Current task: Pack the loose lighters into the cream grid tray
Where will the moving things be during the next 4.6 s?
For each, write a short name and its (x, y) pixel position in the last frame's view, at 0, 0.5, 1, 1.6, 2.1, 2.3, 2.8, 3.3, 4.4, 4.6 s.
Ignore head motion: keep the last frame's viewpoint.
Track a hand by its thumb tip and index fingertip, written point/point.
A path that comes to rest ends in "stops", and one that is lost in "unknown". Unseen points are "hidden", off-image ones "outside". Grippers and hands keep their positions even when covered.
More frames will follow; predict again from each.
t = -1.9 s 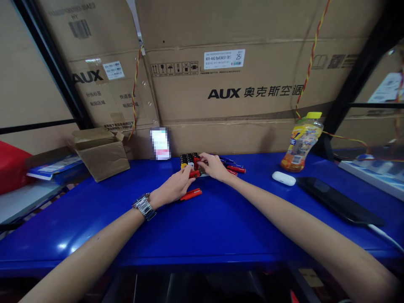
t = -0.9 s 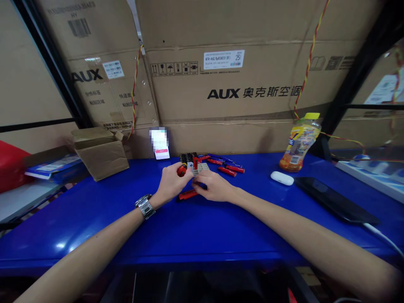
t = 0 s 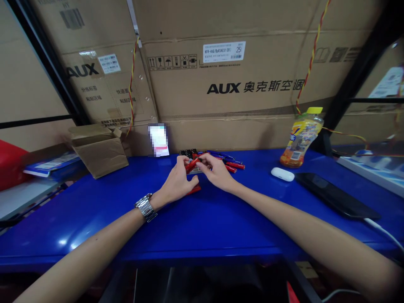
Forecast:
red lighter: (193, 190) (195, 189) (193, 174) (189, 171) (185, 172) (178, 168) (180, 167) (190, 170) hidden hidden
left hand: (196, 176)/(191, 162) (203, 192)/(193, 189) (201, 177)/(197, 172) (201, 175)/(196, 170) (192, 157)/(187, 168) (189, 159)/(181, 173) (192, 168)/(184, 173) (199, 181)/(192, 167) (185, 170)/(183, 162) (185, 170)/(184, 163)
right hand: (198, 163)/(197, 163) (203, 160)/(201, 159) (204, 162)/(200, 157) (203, 168)/(199, 169) (203, 171)/(200, 173) (203, 171)/(200, 173) (201, 171)/(198, 173) (192, 167)/(194, 169) (195, 164)/(195, 150) (196, 163)/(195, 151)

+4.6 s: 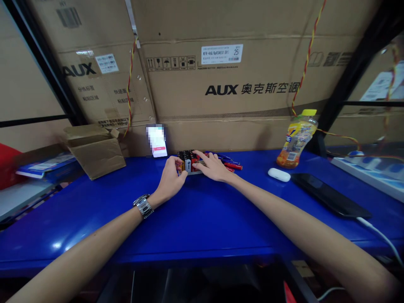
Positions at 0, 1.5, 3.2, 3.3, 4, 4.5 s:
cream grid tray with lighters: (191, 163) (192, 163) (192, 164) (194, 167) (198, 169) (197, 168)
red lighter: (230, 170) (215, 154) (213, 161) (208, 160) (206, 161) hidden
left hand: (183, 171)/(182, 163) (192, 181)/(195, 180) (186, 175)/(180, 154) (186, 179)/(182, 156) (189, 181)/(186, 162) (192, 181)/(185, 164)
right hand: (193, 164)/(193, 152) (210, 156)/(212, 157) (210, 153)/(208, 157) (210, 153)/(208, 156) (209, 164)/(205, 166) (232, 168)/(229, 164)

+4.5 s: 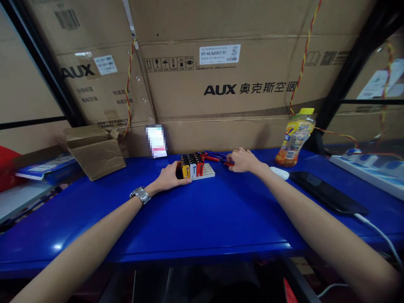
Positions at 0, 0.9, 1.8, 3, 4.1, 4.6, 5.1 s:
red lighter: (230, 162) (215, 157) (212, 155) (207, 162) hidden hidden hidden
right hand: (231, 167)/(228, 163) (212, 155)/(218, 162) (208, 156)/(212, 157) (208, 162)/(207, 161) (213, 158)/(210, 155) (214, 163)/(217, 161) (217, 166)/(214, 165)

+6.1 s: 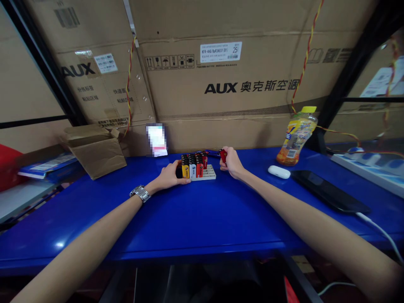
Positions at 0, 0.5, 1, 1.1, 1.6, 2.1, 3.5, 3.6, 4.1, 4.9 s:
cream grid tray with lighters: (198, 167) (197, 167) (198, 167) (197, 168) (197, 167) (197, 170) (190, 187) (190, 188) (190, 179) (191, 164)
red lighter: (223, 156) (218, 155) (208, 161) (208, 162) (206, 163) hidden hidden hidden hidden hidden
red lighter: hidden hidden hidden hidden hidden hidden (198, 153) (194, 154) (210, 164) (224, 161)
red lighter: hidden hidden hidden hidden hidden hidden (190, 161) (189, 161) (204, 163) (210, 165)
left hand: (192, 180)/(185, 161) (192, 180)/(185, 161) (192, 180)/(185, 161) (192, 180)/(185, 162) (191, 180)/(185, 161) (189, 183)/(188, 162) (171, 198)/(188, 173) (171, 198)/(188, 174) (174, 190)/(184, 169) (185, 178)/(181, 161)
right hand: (224, 146)/(223, 154) (216, 148)/(218, 154) (208, 155)/(210, 156) (207, 156)/(209, 156) (207, 157)/(208, 155) (215, 152)/(212, 151) (198, 156)/(196, 156) (191, 157)/(193, 156) (207, 166)/(209, 163) (211, 156)/(224, 168)

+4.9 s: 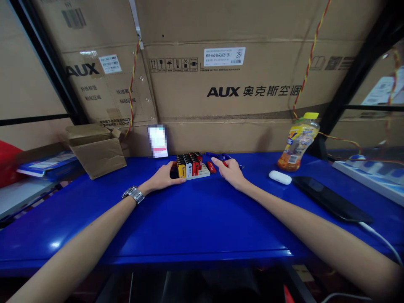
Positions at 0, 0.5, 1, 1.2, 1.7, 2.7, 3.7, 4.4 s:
red lighter: (225, 164) (222, 166) (219, 166) (215, 162) (207, 168) hidden hidden hidden
red lighter: (211, 167) (211, 167) (211, 167) (211, 167) (211, 167) (212, 167) (220, 161) (222, 156)
right hand: (212, 159)/(225, 172) (214, 166)/(226, 172) (217, 156)/(217, 169) (211, 160)/(215, 165) (207, 165)/(209, 164) (214, 168)/(211, 167) (220, 167)/(220, 161) (218, 160)/(218, 160)

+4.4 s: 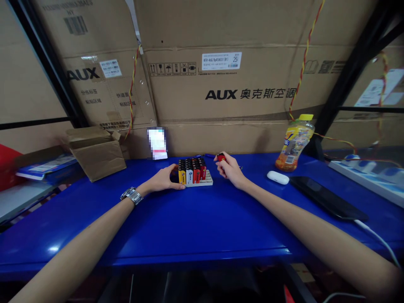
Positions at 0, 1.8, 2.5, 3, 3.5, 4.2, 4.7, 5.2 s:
red lighter: (220, 157) (203, 174) hidden hidden hidden hidden hidden hidden
blue lighter: hidden hidden (218, 168) (219, 169) (221, 159) (225, 160) (218, 166) (212, 171)
right hand: (217, 161)/(217, 161) (211, 161)/(208, 160) (224, 168)/(215, 167) (218, 173)/(216, 169) (216, 162)/(218, 163) (225, 151)/(224, 162) (215, 159)/(217, 167) (211, 166)/(209, 168)

